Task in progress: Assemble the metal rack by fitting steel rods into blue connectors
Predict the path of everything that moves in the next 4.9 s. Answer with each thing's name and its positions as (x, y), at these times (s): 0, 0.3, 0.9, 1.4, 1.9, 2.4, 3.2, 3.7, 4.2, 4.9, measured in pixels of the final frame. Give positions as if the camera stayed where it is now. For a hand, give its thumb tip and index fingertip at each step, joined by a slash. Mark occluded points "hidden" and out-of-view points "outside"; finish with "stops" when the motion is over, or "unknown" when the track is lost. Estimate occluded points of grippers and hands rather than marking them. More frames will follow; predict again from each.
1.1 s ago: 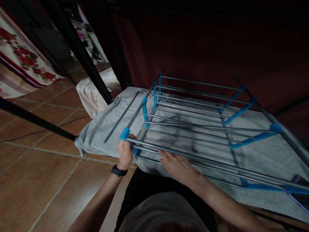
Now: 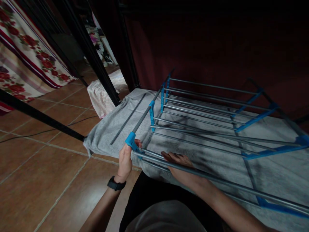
steel rod: (210, 135) (210, 135) (210, 135) (210, 135) (208, 133) (211, 122) (212, 122) (205, 120) (206, 120) (208, 122)
left hand: (127, 146)/(139, 143) (123, 146)/(136, 143) (116, 132)/(116, 126) (140, 105)/(139, 104) (156, 104)/(155, 104) (155, 104)/(156, 105) (156, 102)/(157, 104) (156, 102)/(157, 104) (159, 103)/(159, 105) (151, 110)/(150, 111)
right hand: (170, 163)/(162, 155) (171, 161)/(164, 157) (177, 177)/(169, 164) (214, 149)/(202, 144) (188, 132)/(180, 130) (186, 120)/(184, 119) (183, 119)/(184, 119) (183, 118)/(184, 120) (185, 118)/(181, 115) (211, 144)/(203, 141)

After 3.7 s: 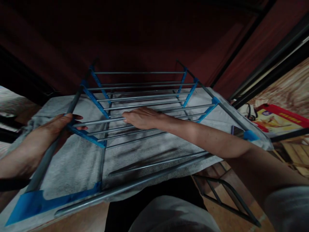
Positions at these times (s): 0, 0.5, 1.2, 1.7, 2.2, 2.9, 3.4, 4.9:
steel rod: hidden hidden (154, 130) (154, 130) (153, 132) (151, 134) (152, 134) (150, 134)
left hand: (74, 116)/(81, 117) (77, 117)/(83, 119) (74, 129)/(78, 130) (103, 154)/(101, 146) (108, 151)/(103, 150) (106, 149)/(106, 147) stops
right hand: (125, 122)/(129, 122) (126, 122)/(122, 119) (164, 135)/(158, 134) (145, 149)/(137, 148) unknown

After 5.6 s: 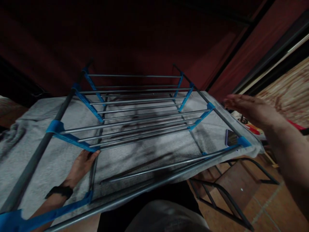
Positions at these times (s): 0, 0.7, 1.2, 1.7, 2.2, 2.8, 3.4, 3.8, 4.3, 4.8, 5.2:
steel rod: (157, 169) (157, 169) (157, 169) (157, 169) (162, 175) (164, 172) (161, 178) (155, 181) stops
left hand: (99, 152)/(97, 151) (100, 151)/(96, 155) (96, 155)/(91, 152) (67, 223)/(63, 223) (114, 209)/(115, 197) (121, 196)/(127, 184) (129, 205)/(137, 192) (135, 198)/(145, 185) (136, 196)/(145, 184) (137, 195)/(145, 183) (137, 194)/(145, 181)
right hand: (232, 103)/(226, 100) (200, 120)/(200, 123) (212, 126)/(209, 125) (209, 172)/(205, 169) (166, 177)/(162, 171) (168, 175)/(165, 172) (168, 181)/(164, 178) (167, 181)/(164, 177) (165, 179)/(163, 176) (165, 179)/(163, 175) (164, 182)/(159, 176)

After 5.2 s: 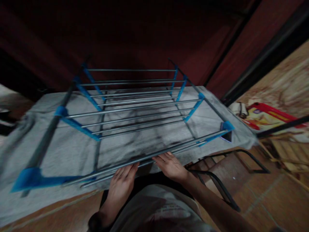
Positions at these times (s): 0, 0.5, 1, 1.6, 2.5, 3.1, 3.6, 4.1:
steel rod: (150, 162) (146, 165) (148, 166) (145, 165) (145, 166) (145, 167) (152, 163) (153, 163)
left hand: (133, 173)/(141, 163) (121, 184)/(125, 179) (94, 183)/(92, 172) (92, 182)/(94, 177) (94, 181)/(95, 181) (95, 181)/(96, 179) (99, 182)/(98, 181) (98, 181)/(97, 182)
right hand: (157, 165)/(153, 160) (164, 162)/(152, 160) (166, 162)/(153, 160) (165, 161)/(156, 161) (163, 161)/(155, 160) (162, 161)/(155, 159) (154, 165)/(152, 161) (155, 165)/(151, 162)

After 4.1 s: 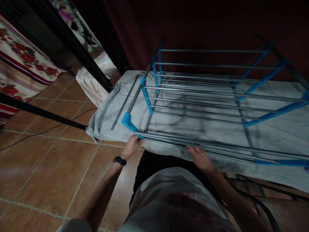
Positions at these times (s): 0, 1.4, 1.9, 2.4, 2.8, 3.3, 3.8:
metal rack frame with blue connectors: (197, 105) (196, 102) (196, 102) (194, 101) stops
steel rod: (196, 148) (199, 146) (201, 143) (198, 143) stops
left hand: (145, 140)/(144, 140) (161, 151)/(163, 144) (169, 145)/(172, 143) (170, 145)/(171, 143) stops
right hand: (189, 151)/(186, 147) (187, 148)/(185, 145) (227, 160)/(222, 156) (259, 161)/(257, 158) (256, 163)/(254, 161) stops

